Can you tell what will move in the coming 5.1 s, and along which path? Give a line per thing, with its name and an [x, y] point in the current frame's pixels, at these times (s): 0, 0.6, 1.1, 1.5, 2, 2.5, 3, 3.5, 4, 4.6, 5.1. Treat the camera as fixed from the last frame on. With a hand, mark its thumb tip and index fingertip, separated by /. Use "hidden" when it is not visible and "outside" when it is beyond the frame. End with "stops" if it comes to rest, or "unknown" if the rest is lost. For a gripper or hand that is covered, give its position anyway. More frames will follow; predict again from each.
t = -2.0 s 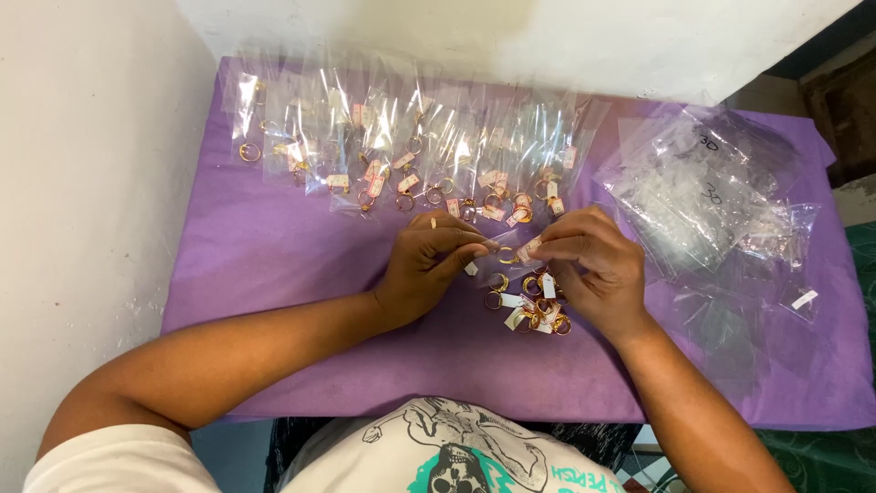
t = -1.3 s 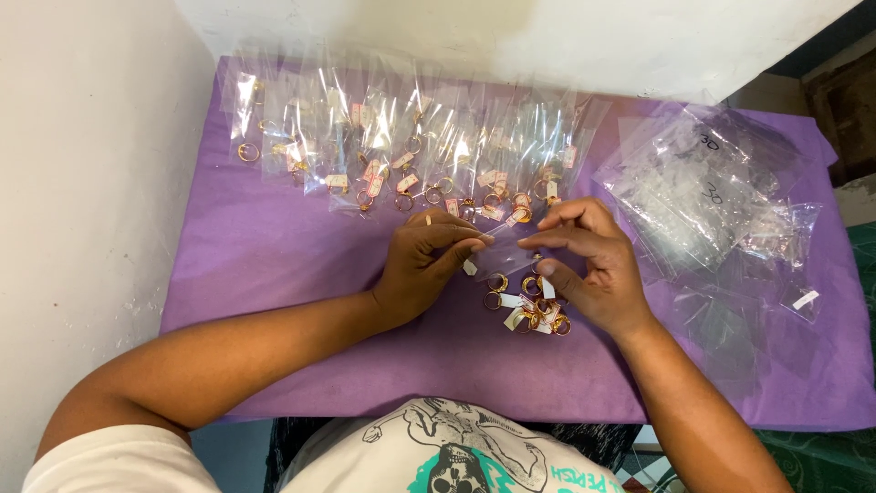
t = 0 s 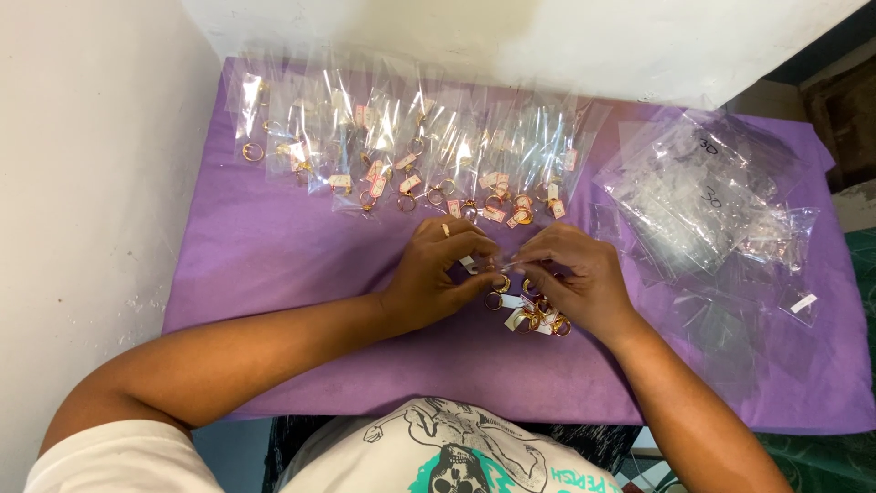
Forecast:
gold ring with tag: [482, 263] [412, 201] [421, 212] [420, 211] stops
small clear plastic bag: [493, 264] [429, 182] [436, 187] [437, 180] [437, 180] [437, 180] [437, 180] hidden hidden hidden hidden
small clear plastic bag: hidden hidden hidden hidden [679, 309] [632, 289] [511, 245] [497, 235] [495, 230] [502, 244] [503, 247]
left hand: [503, 275]/[496, 262] [413, 188]/[419, 184] [426, 204]/[425, 173] [433, 195]/[427, 129] [460, 238]/[481, 220] [510, 284]/[524, 258] [495, 252]/[489, 252] [469, 215]/[466, 229] [460, 204]/[453, 232] [486, 245]/[493, 215] [491, 240]/[489, 247]
right hand: [515, 264]/[512, 261] [530, 248]/[526, 237] [532, 243]/[524, 238] [639, 245]/[638, 224] [655, 344]/[659, 318] [661, 288]/[648, 289] [539, 248]/[525, 215] [496, 272]/[495, 260] [485, 291]/[487, 279] [513, 260]/[516, 271] [513, 264]/[519, 253]

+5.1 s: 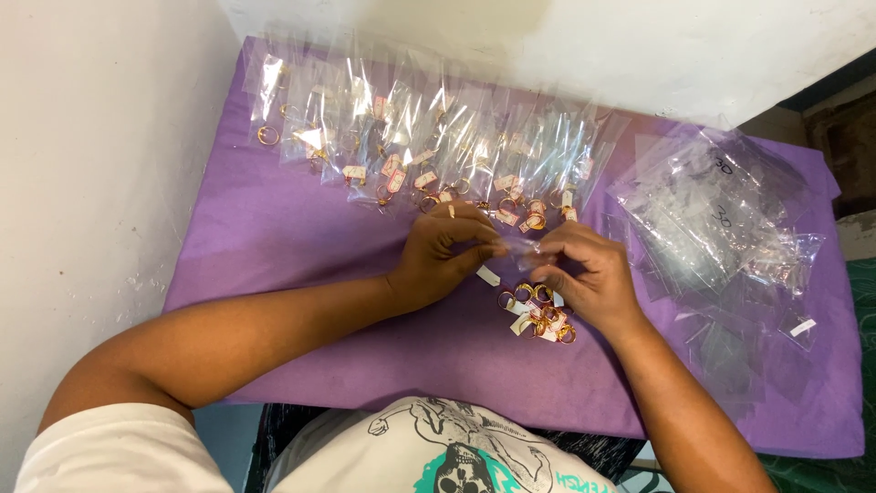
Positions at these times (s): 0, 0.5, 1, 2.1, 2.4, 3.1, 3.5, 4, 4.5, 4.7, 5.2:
gold ring with tag: [523, 292] [544, 256] [565, 221] [559, 281] [539, 271] [526, 263] [521, 256] [506, 261] [508, 271] [507, 261] [511, 263]
small clear plastic bag: [517, 251] [507, 234] [509, 245] [515, 277] [518, 270] [517, 260] [516, 254] [517, 256] [521, 259] [519, 251] [516, 252]
left hand: [507, 243]/[504, 250] [492, 229]/[496, 235] [500, 237]/[500, 240] [516, 273]/[514, 269] [512, 268]/[511, 266] [510, 254]/[508, 253] stops
right hand: [526, 268]/[532, 258] [492, 288]/[495, 271] [589, 230]/[584, 228] [615, 270]/[607, 275] [587, 260]/[585, 261] [555, 250]/[554, 251] [555, 256]/[541, 255] [532, 277]/[532, 258] [549, 249]/[551, 243] [549, 253]/[569, 213] [535, 252]/[525, 251]

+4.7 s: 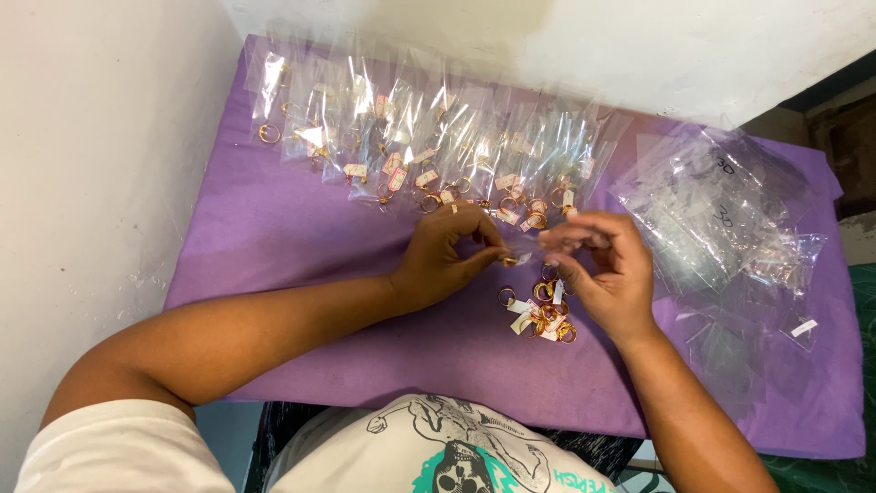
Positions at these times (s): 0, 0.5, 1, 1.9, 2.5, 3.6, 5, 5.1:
gold ring with tag: [508, 260] [512, 262] [515, 262] [499, 230] [489, 209] stops
small clear plastic bag: [520, 251] [517, 252] [517, 257] [507, 185] [507, 185] [507, 185] hidden hidden
small clear plastic bag: hidden hidden hidden hidden [715, 350] [685, 320] [529, 257] [532, 258]
left hand: [507, 249]/[499, 248] [510, 250]/[505, 248] [517, 263]/[500, 260] [497, 266]/[517, 253] [492, 260]/[520, 251] [498, 263]/[522, 255] [502, 232]/[497, 240] [504, 233]/[495, 243]
right hand: [550, 252]/[570, 213] [536, 251]/[525, 250] [527, 257]/[527, 252] [616, 222]/[619, 188] [694, 359]/[707, 328] [735, 308]/[719, 300] [558, 262]/[568, 273] [563, 258]/[572, 270]

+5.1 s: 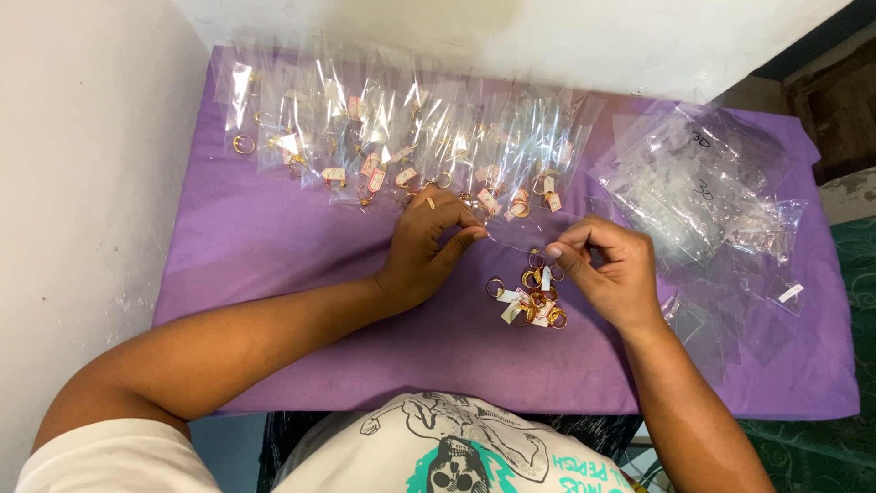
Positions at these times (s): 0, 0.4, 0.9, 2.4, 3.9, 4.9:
gold ring with tag: [495, 288] [495, 288] [495, 288] [579, 249] [517, 270] [504, 248]
small clear plastic bag: [515, 246] [522, 243] [508, 237] [516, 257] [518, 268] [505, 238]
left hand: [484, 224]/[477, 235] [486, 230]/[487, 238] [492, 246]/[500, 240] [504, 259]/[491, 256] [506, 269]/[498, 262] [495, 240]/[492, 199]
right hand: [546, 244]/[556, 255] [563, 234]/[565, 245] [525, 258]/[522, 249] [577, 242]/[592, 237] [545, 259]/[549, 255] [527, 253]/[523, 245]

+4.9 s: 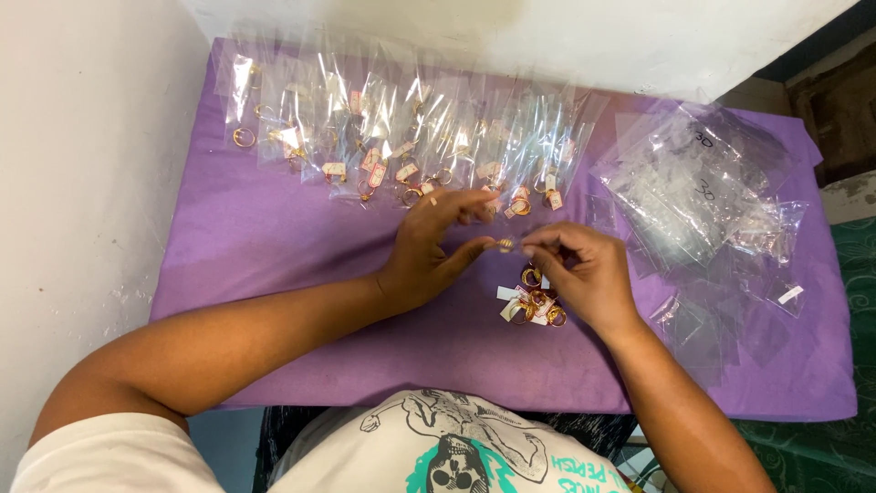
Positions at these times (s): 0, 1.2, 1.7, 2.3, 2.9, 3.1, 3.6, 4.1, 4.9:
gold ring with tag: [531, 275] [531, 275] [531, 275] [531, 275] [531, 275] [531, 275] [531, 275] [531, 269] [566, 225]
small clear plastic bag: hidden [684, 317] [687, 315] [595, 284] [508, 241] [505, 245] [509, 240] [496, 235] [510, 243]
left hand: [496, 237]/[494, 195] [484, 257]/[509, 248] [480, 254]/[510, 246] [496, 267]/[508, 257] [495, 262]/[489, 257] [498, 259]/[485, 264] [488, 235]/[503, 237] [473, 225]/[501, 206] [480, 236]/[512, 214]
right hand: [528, 251]/[524, 242] [664, 372]/[709, 321] [700, 345]/[700, 320] [625, 277]/[638, 257] [507, 253]/[521, 193] [529, 235]/[539, 186] [545, 226]/[540, 223] [529, 282]/[534, 268] [582, 226]/[571, 235]

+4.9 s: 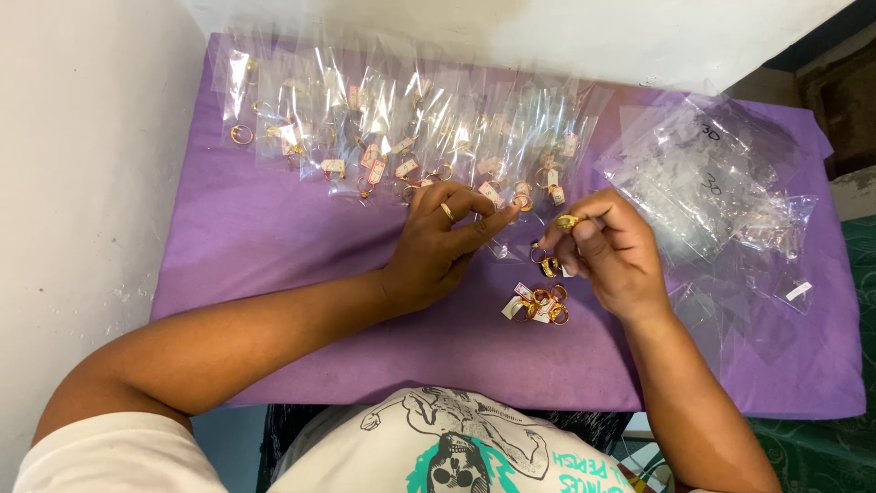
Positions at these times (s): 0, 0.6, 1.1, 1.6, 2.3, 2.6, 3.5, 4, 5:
gold ring with tag: [567, 220] [515, 251] [504, 250] [498, 249] [491, 246] [490, 244] [498, 226] [495, 231] [489, 231]
small clear plastic bag: [511, 240] [507, 248] [507, 251] [507, 252] [503, 249] [501, 245] [494, 217] stops
left hand: [479, 232]/[511, 210] [483, 234]/[515, 217] [482, 234]/[515, 220] [482, 237]/[513, 223] [478, 234]/[511, 217] [481, 234]/[514, 219] [494, 250]/[485, 165] [495, 240]/[494, 176] [492, 236]/[495, 179]
right hand: [583, 222]/[572, 231] [524, 255]/[526, 237] [521, 255]/[532, 239] [532, 241]/[523, 243] [529, 259]/[506, 244] [522, 259]/[502, 247] [534, 244]/[533, 223] [508, 251]/[514, 239] [532, 228]/[505, 229]

